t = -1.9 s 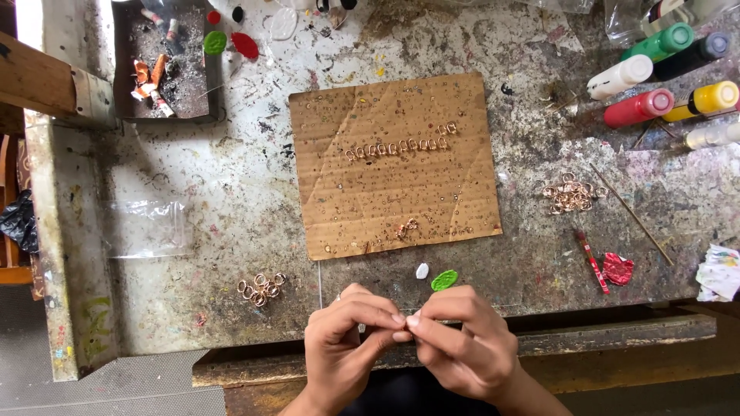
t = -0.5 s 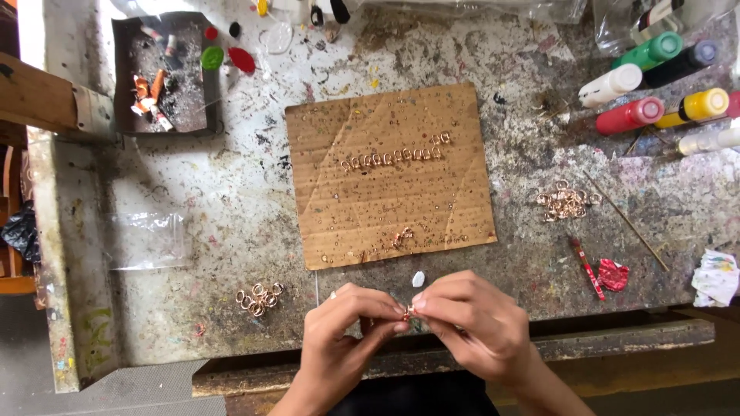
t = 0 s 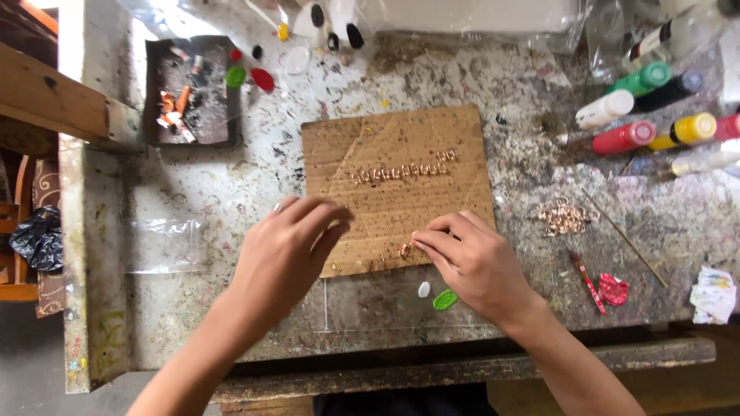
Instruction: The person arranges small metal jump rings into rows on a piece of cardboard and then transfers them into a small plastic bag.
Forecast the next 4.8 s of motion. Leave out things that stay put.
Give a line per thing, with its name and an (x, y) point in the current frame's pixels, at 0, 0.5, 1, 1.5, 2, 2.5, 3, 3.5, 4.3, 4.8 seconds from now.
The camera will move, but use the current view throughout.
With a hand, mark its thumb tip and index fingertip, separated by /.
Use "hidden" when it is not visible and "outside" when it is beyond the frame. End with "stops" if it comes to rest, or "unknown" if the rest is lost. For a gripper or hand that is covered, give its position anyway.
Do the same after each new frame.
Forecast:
copper jump ring: (356, 179) (356, 177) (356, 175) (377, 239) (408, 334) (413, 333) (415, 333) (412, 339) (414, 336) (409, 354)
copper jump ring: (452, 154) (452, 154) (452, 155) (481, 270) (410, 331) (417, 330) (418, 329) (416, 335) (418, 333) (415, 351)
left hand: (343, 228)/(348, 220) (352, 182)/(354, 175) (348, 186)/(344, 181) (385, 310)/(383, 299) (414, 343)/(404, 338) (418, 344)/(406, 339) (417, 340)/(409, 337) (414, 349)/(405, 346) (415, 347)/(405, 337) (416, 362)/(402, 358)
right hand: (418, 241)/(418, 241) (463, 177)/(463, 168) (457, 161)/(455, 158) (500, 273)/(494, 267) (425, 338)/(421, 333) (431, 334)/(430, 327) (426, 333)/(424, 327) (430, 349)/(420, 342) (422, 342)/(421, 334) (416, 365)/(418, 350)

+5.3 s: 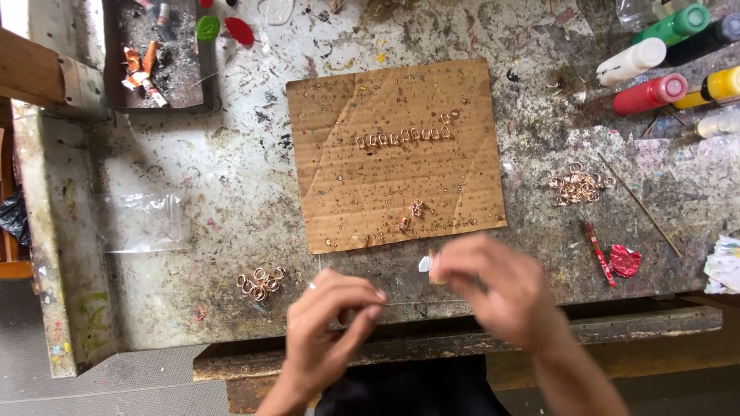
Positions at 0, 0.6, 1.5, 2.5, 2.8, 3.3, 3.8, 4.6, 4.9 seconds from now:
copper jump ring: (361, 142) (361, 142) (374, 240) (414, 346) (412, 340) (408, 335) (408, 344) (401, 338) (402, 340)
copper jump ring: (445, 118) (445, 118) (462, 128) (417, 343) (415, 336) (409, 332) (408, 342) (401, 337) (402, 338)
left hand: (383, 310)/(382, 303) (335, 177)/(339, 163) (368, 244)/(376, 237) (419, 352)/(409, 346) (418, 346)/(408, 340) (414, 343)/(402, 337) (413, 351)/(404, 347) (406, 345)/(395, 342) (408, 349)/(400, 336)
right hand: (438, 273)/(438, 270) (439, 158)/(441, 148) (460, 139)/(464, 135) (424, 344)/(424, 341) (423, 339)/(423, 335) (418, 339)/(414, 333) (412, 345)/(413, 338) (416, 346)/(406, 334) (414, 343)/(411, 331)

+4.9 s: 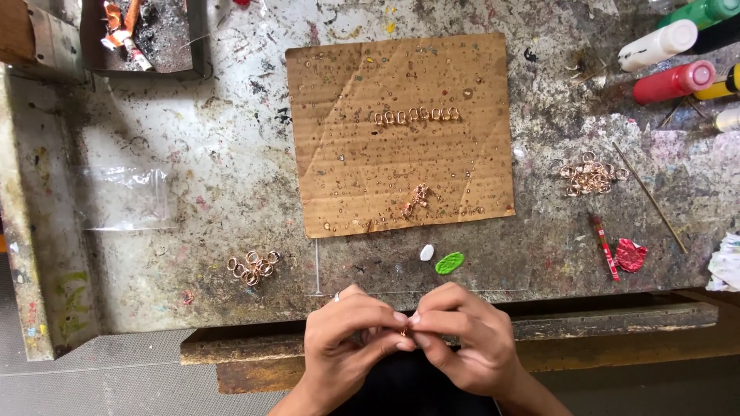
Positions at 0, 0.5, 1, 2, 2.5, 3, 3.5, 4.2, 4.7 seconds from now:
copper jump ring: (378, 118) (378, 118) (378, 118) (378, 118) (380, 117) (396, 193) (418, 302) (414, 309) (411, 314)
copper jump ring: (454, 113) (454, 113) (454, 113) (454, 113) (452, 115) (471, 221) (426, 302) (420, 309) (416, 314)
left hand: (411, 341)/(403, 326) (415, 343)/(402, 340) (409, 342)/(402, 343) (339, 214)/(350, 203) (369, 123)/(368, 120) (375, 185)/(379, 174) (419, 317)/(414, 315) (418, 312)/(408, 305) (412, 321)/(403, 317)
right hand: (417, 334)/(415, 322) (414, 344)/(416, 333) (419, 346)/(423, 337) (453, 167)/(443, 145) (458, 117)/(456, 113) (478, 216)/(469, 212) (434, 308)/(430, 307) (427, 303)/(424, 304) (428, 313)/(422, 308)

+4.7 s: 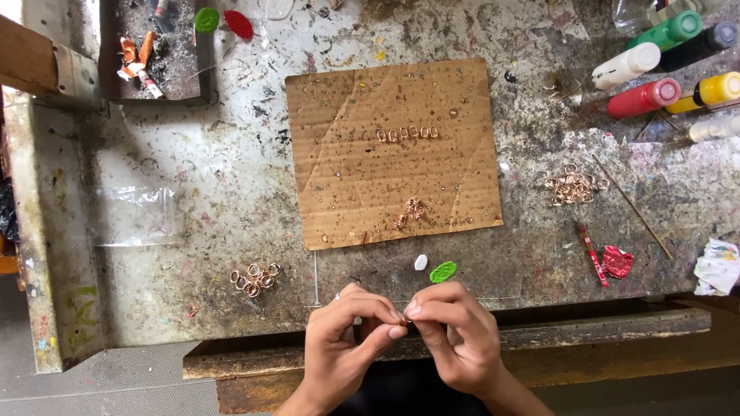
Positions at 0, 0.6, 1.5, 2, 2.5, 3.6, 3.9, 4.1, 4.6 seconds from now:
copper jump ring: (382, 136) (382, 136) (386, 138) (399, 211) (418, 312) (410, 318) (410, 328) (409, 328) (422, 238)
copper jump ring: (434, 132) (434, 132) (434, 134) (458, 147) (433, 303) (417, 319) (414, 328) (413, 328) (424, 237)
left hand: (404, 327)/(395, 324) (406, 323)/(398, 319) (373, 147)/(380, 138) (373, 143)/(364, 143) (419, 315)/(413, 312) (407, 321)/(395, 322) (410, 331)/(403, 325) (410, 329)/(403, 324) (392, 272)/(390, 254)
right hand: (419, 320)/(414, 314) (418, 317)/(414, 306) (437, 144)/(441, 133) (458, 151)/(453, 152) (444, 305)/(441, 298) (427, 321)/(422, 310) (424, 333)/(416, 326) (426, 336)/(416, 323) (431, 242)/(433, 228)

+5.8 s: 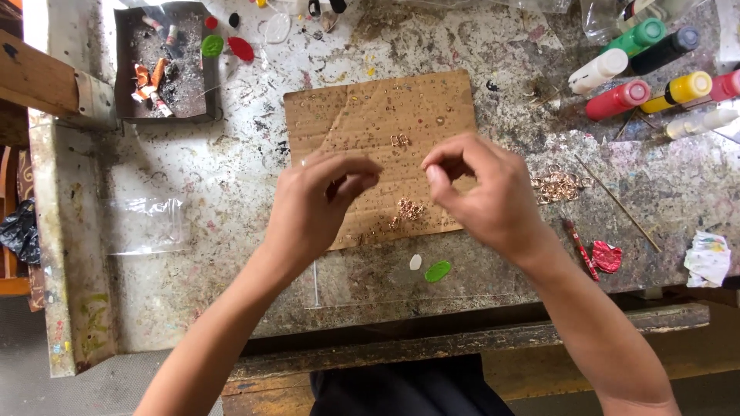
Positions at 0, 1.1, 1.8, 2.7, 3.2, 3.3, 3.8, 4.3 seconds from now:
copper jump ring: (379, 172) (397, 271) (401, 280) hidden hidden hidden hidden hidden
copper jump ring: (394, 141) (394, 141) (394, 141) (398, 132) (398, 196) (398, 211) (399, 296) (401, 303)
copper jump ring: (404, 140) (404, 140) (404, 140) (405, 134) (404, 192) (404, 206) (404, 293) (404, 301)
copper jump ring: (425, 169) (406, 272) (404, 280) hidden hidden hidden hidden hidden
left hand: (374, 179)/(376, 173) (399, 282)/(389, 274) (403, 288)/(394, 282) (389, 139)/(389, 140) (380, 167)/(375, 165) (377, 204)/(381, 202) (401, 303)/(393, 298) (406, 314)/(398, 307)
right hand: (430, 173)/(428, 169) (416, 279)/(415, 267) (414, 285)/(407, 274) (410, 146)/(407, 138) (429, 168)/(420, 162) (434, 208)/(431, 193) (409, 299)/(411, 291) (410, 302)/(409, 306)

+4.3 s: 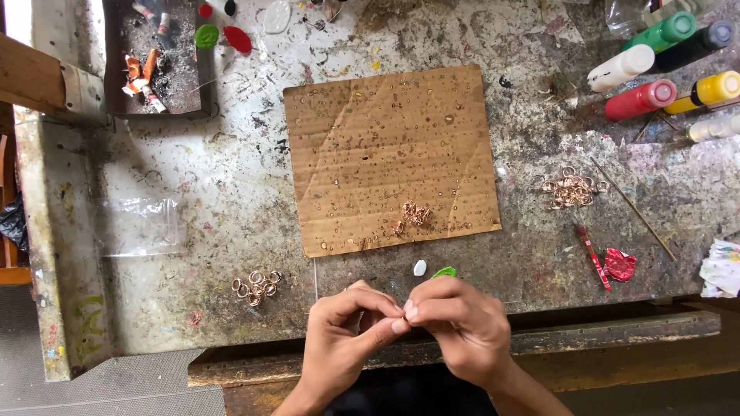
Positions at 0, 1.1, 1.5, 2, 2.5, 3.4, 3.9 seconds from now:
copper jump ring: (404, 315) (403, 313) (413, 299) hidden hidden hidden hidden
copper jump ring: (407, 317) (406, 313) (417, 298) hidden hidden hidden hidden
left hand: (408, 325)/(400, 317) (410, 322)/(402, 312) (406, 314)/(397, 296) (402, 372)/(407, 375) (384, 367)/(383, 362) (370, 344)/(363, 333) (372, 354)/(371, 357)
right hand: (413, 313)/(412, 319) (414, 319)/(416, 303) (431, 306)/(443, 289) (427, 217)/(415, 205) (414, 245)/(406, 217) (408, 335)/(430, 347) (418, 356)/(410, 348)

